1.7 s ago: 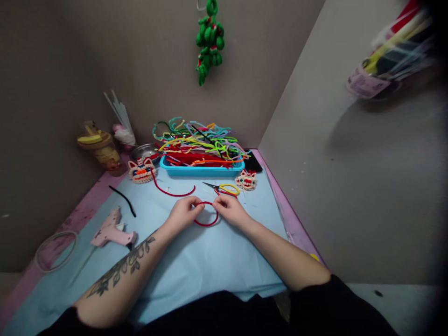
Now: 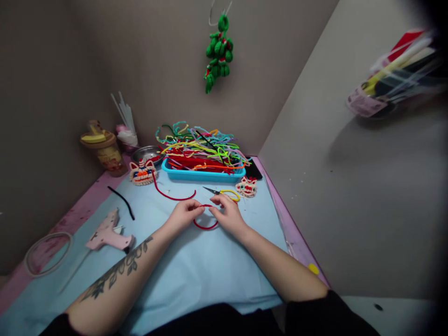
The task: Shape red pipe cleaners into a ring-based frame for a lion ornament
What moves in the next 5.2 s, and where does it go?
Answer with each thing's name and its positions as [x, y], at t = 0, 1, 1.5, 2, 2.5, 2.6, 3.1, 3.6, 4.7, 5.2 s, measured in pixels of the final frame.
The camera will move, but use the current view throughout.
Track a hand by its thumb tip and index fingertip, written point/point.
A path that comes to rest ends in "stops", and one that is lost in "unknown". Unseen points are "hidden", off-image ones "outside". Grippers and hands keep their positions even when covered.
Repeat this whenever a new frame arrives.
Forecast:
red pipe cleaner ring: [206, 217] [202, 209] [214, 213] [210, 218] [208, 223] [208, 225] [207, 226] [206, 225] [207, 221] [206, 214]
left hand: [206, 208]/[203, 212] [200, 200]/[199, 203] [207, 209]/[205, 209] [205, 211]/[201, 214] [204, 215]/[201, 219] [205, 217]/[202, 220] [205, 217]/[205, 213] [202, 212]/[202, 213] [201, 209]/[200, 213] [198, 204]/[197, 204]
right hand: [211, 208]/[210, 201] [219, 174]/[221, 182] [216, 203]/[218, 205] [215, 208]/[214, 214] [211, 212]/[211, 214] [211, 212]/[213, 218] [209, 213]/[210, 216] [210, 214]/[211, 215] [211, 212]/[211, 214] [211, 209]/[213, 213]

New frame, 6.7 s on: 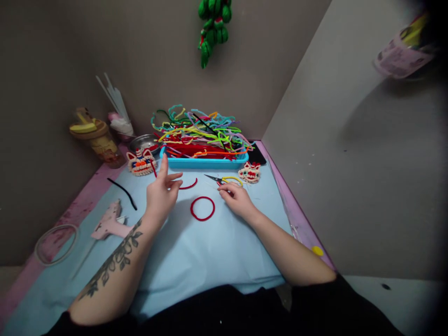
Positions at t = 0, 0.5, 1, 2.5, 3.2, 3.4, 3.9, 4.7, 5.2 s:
red pipe cleaner ring: [203, 208] [203, 208] [203, 208] [203, 207] [204, 203] [205, 199] [208, 193] [204, 190] [206, 190]
left hand: [179, 179]/[162, 155] [199, 194]/[194, 164] [159, 157]/[174, 150] [195, 213]/[197, 216] [199, 209]/[199, 211] [201, 206]/[202, 206] [202, 203]/[203, 204] [198, 190]/[194, 194] [201, 191]/[197, 192]
right hand: [220, 191]/[218, 190] [190, 160]/[171, 152] [201, 143]/[182, 149] [210, 207]/[206, 209] [201, 215]/[200, 214] [206, 207]/[205, 209] [214, 205]/[208, 205] [217, 202]/[209, 196] [205, 200]/[207, 201]

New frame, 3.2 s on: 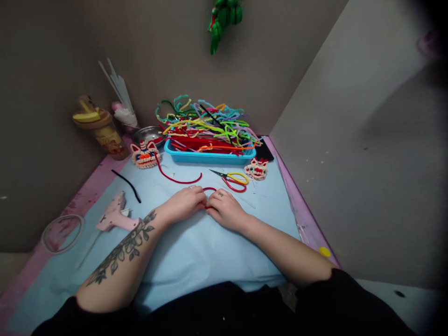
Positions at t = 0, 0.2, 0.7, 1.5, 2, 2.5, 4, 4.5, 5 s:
red pipe cleaner ring: [209, 199] [211, 195] [214, 189] [210, 185] [212, 185] [210, 181] [217, 185] [215, 186] [213, 187]
left hand: [204, 205]/[204, 206] [207, 201]/[207, 202] [208, 198]/[209, 199] [205, 185]/[199, 189] [207, 186]/[202, 187] [211, 193]/[206, 195] [205, 193]/[209, 192] [202, 192]/[208, 194] [195, 187]/[206, 182]
right hand: [206, 210]/[205, 209] [212, 203]/[210, 204] [220, 201]/[214, 201] [224, 198]/[215, 191] [211, 195]/[213, 197] [218, 192]/[222, 178] [223, 196]/[219, 195] stops

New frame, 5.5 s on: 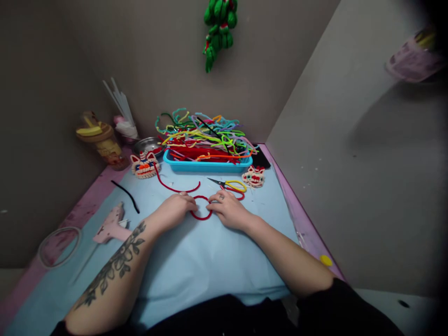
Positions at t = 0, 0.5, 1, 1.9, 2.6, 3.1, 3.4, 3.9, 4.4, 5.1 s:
left hand: [187, 210]/[199, 214] [181, 206]/[197, 209] [176, 204]/[194, 205] [179, 199]/[188, 199] [178, 201]/[182, 200] [184, 199]/[184, 203] [184, 198]/[184, 202] [179, 201]/[183, 201] [179, 209]/[189, 215] [178, 210]/[189, 217]
right hand: [216, 210]/[207, 209] [220, 208]/[208, 206] [221, 201]/[217, 196] [228, 193]/[228, 198] [208, 191]/[207, 188] [200, 202]/[201, 203] [204, 193]/[202, 195] [221, 167]/[220, 167] [209, 201]/[203, 203] [208, 203]/[204, 205]

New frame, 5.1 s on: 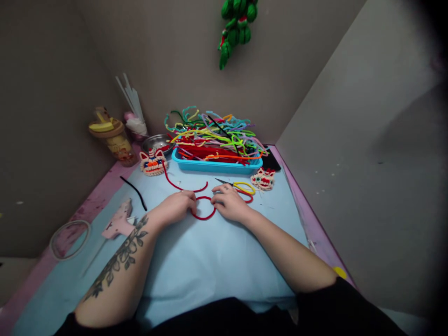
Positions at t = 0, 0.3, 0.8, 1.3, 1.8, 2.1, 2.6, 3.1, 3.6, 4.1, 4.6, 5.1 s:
long red pipe cleaner: [178, 188] [178, 188] [178, 188] [178, 188] [178, 188] [176, 188] [194, 188] [192, 191] [191, 206] [201, 221] [197, 227] [196, 233]
left hand: [185, 208]/[197, 216] [193, 203]/[201, 203] [195, 211]/[199, 204] [192, 206]/[197, 200] [193, 210]/[195, 206] [187, 191]/[188, 191] [196, 194]/[202, 194] [186, 174]/[187, 170] [185, 176]/[184, 179] [203, 187]/[202, 193] [207, 190]/[206, 199] [211, 198]/[211, 196]
right hand: [216, 203]/[211, 204] [210, 205]/[205, 201] [204, 215]/[199, 201] [209, 205]/[204, 196] [198, 218]/[194, 204] [221, 189]/[217, 183] [217, 185]/[217, 188] [216, 190]/[217, 193] [220, 185]/[216, 187] [217, 190]/[217, 189] [215, 193]/[214, 192] [213, 196]/[215, 191]

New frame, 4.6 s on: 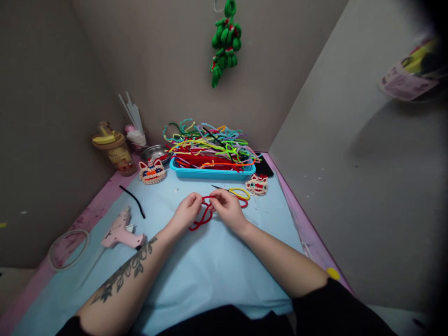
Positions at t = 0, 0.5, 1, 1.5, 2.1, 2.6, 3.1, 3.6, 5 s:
long red pipe cleaner: [193, 230] [191, 235] [201, 241] [198, 245] [201, 246] [198, 249] [202, 203] [215, 190] [220, 194]
left hand: [203, 197]/[202, 205] [207, 204]/[207, 202] [208, 203]/[207, 203] [210, 203]/[205, 204] [211, 204]/[206, 205] [212, 205]/[207, 207] [207, 198]/[207, 199] [200, 192]/[200, 195] [210, 208]/[206, 210]
right hand: [210, 199]/[210, 198] [209, 201]/[210, 197] [208, 202]/[211, 202] [209, 203]/[208, 196] [211, 201]/[212, 206] [208, 204]/[207, 203] [230, 186]/[228, 189] [238, 175]/[241, 181] [238, 173]/[238, 177]

